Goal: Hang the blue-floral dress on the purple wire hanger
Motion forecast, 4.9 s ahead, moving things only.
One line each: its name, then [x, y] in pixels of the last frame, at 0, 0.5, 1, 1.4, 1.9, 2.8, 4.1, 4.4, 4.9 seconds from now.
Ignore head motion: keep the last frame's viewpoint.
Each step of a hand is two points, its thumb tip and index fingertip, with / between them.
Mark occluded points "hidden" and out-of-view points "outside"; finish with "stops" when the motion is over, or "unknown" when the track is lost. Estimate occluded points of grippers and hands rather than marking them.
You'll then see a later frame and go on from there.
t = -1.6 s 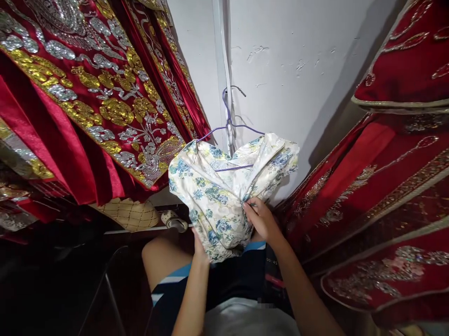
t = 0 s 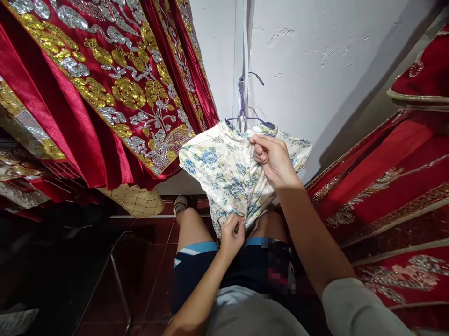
blue-floral white dress: [235, 177] [243, 185] [234, 182] [254, 181] [260, 202] [255, 208] [241, 191] [244, 185] [256, 178]
purple wire hanger: [243, 119] [243, 119] [243, 119] [243, 119] [243, 119] [243, 119] [256, 125] [249, 124] [243, 120]
left hand: [243, 221]/[246, 223] [248, 145]/[251, 140] [169, 131]/[175, 141] [214, 186]/[217, 188] [252, 202]/[255, 208] [238, 226]/[239, 208] [216, 145]/[218, 143] [205, 140]/[211, 134] [197, 137]/[198, 140]
right hand: [250, 136]/[250, 143] [249, 142]/[254, 150] [245, 182]/[250, 188] [261, 204]/[266, 213] unknown

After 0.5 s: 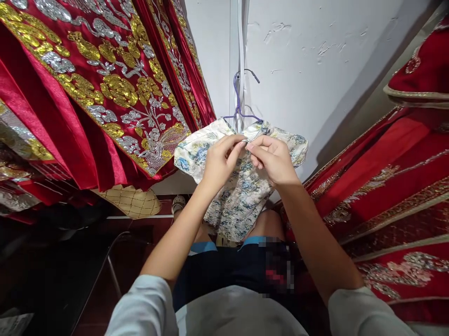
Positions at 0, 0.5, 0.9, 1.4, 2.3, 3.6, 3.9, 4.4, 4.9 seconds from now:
blue-floral white dress: [240, 185] [230, 182] [251, 180] [257, 202] [252, 208] [238, 191] [241, 185] [253, 178] [250, 179]
purple wire hanger: [239, 118] [239, 118] [239, 118] [239, 118] [239, 118] [253, 122] [246, 122] [241, 117] [242, 117]
left hand: [244, 144]/[247, 139] [164, 130]/[170, 141] [212, 186]/[214, 187] [249, 202]/[252, 208] [235, 226]/[236, 208] [212, 145]/[215, 143] [201, 139]/[207, 133] [193, 137]/[194, 139] [187, 150]/[187, 148]
right hand: [245, 142]/[251, 150] [242, 182]/[248, 188] [258, 204]/[263, 213] unknown

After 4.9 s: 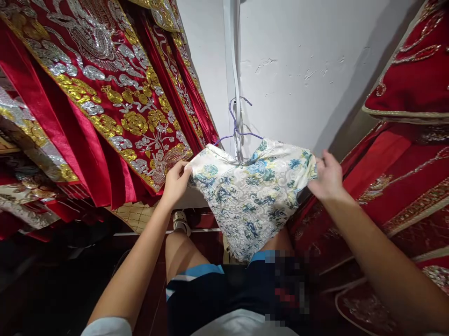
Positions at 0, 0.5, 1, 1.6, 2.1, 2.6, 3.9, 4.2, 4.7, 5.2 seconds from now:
blue-floral white dress: [251, 191] [251, 178] [173, 255] [242, 193] [238, 200] [231, 196] [246, 190] [245, 194] [236, 189] [251, 187]
purple wire hanger: [239, 138] [224, 126] [171, 187] [261, 116] [236, 143] [237, 147] stops
left hand: [191, 167]/[192, 165] [200, 159]/[200, 152] [207, 156]/[208, 164] [172, 176]/[201, 174] [219, 212]/[214, 207] [221, 216]/[215, 209] [245, 195]/[245, 190] [246, 153]/[248, 153] unknown
right hand: [316, 146]/[300, 156] [314, 108]/[307, 125] [249, 187]/[239, 180] [324, 144]/[318, 150] [297, 183]/[304, 179] [239, 212]/[241, 226] [249, 152]/[248, 157] [249, 154]/[253, 161] [244, 187]/[250, 191] [247, 201]/[251, 208]

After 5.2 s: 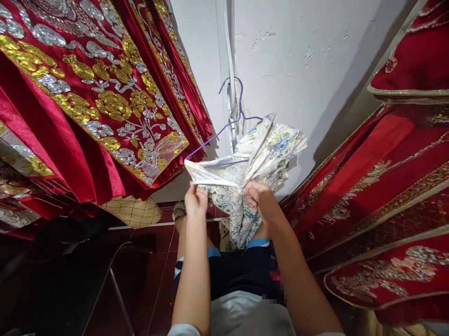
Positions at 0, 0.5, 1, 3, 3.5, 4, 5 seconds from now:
blue-floral white dress: [247, 177] [246, 212] [237, 231] [240, 187] [242, 187] [249, 182] hidden
purple wire hanger: [233, 133] [233, 133] [233, 133] [237, 125] [233, 124] [242, 123] hidden
left hand: [197, 180]/[200, 181] [224, 192]/[227, 197] [235, 203]/[241, 208] [194, 135]/[197, 139] [198, 132]/[202, 132] [194, 152]/[191, 145] unknown
right hand: [243, 192]/[248, 198] [254, 206]/[258, 208] [237, 209]/[237, 209] unknown

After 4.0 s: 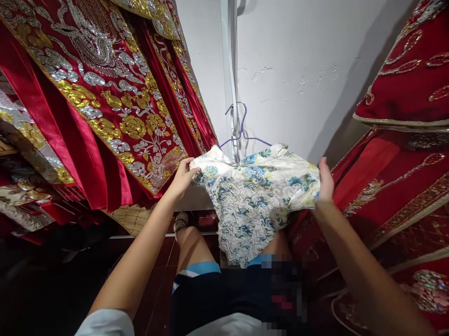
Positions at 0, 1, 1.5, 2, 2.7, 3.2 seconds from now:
blue-floral white dress: [249, 196] hidden hidden [223, 203] [228, 203] [229, 193]
purple wire hanger: [242, 143] hidden hidden [238, 148] [229, 150] [229, 150]
right hand: [312, 156]/[287, 164] [235, 260]/[227, 194] [265, 227]/[250, 220] [249, 217]/[249, 215] [243, 222]/[244, 229] [237, 177]/[237, 183]

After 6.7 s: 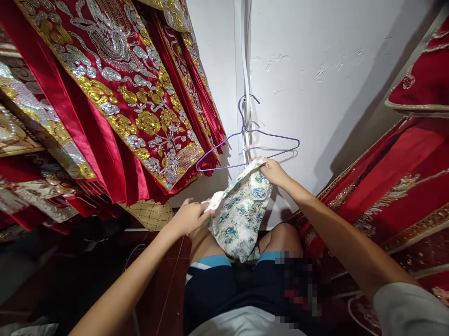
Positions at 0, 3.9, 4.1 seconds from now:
blue-floral white dress: [240, 213] [250, 190] [243, 185]
purple wire hanger: [246, 146] [270, 123] [253, 124]
right hand: [260, 168]/[253, 163] [333, 151]/[325, 158] [312, 144]/[306, 155]

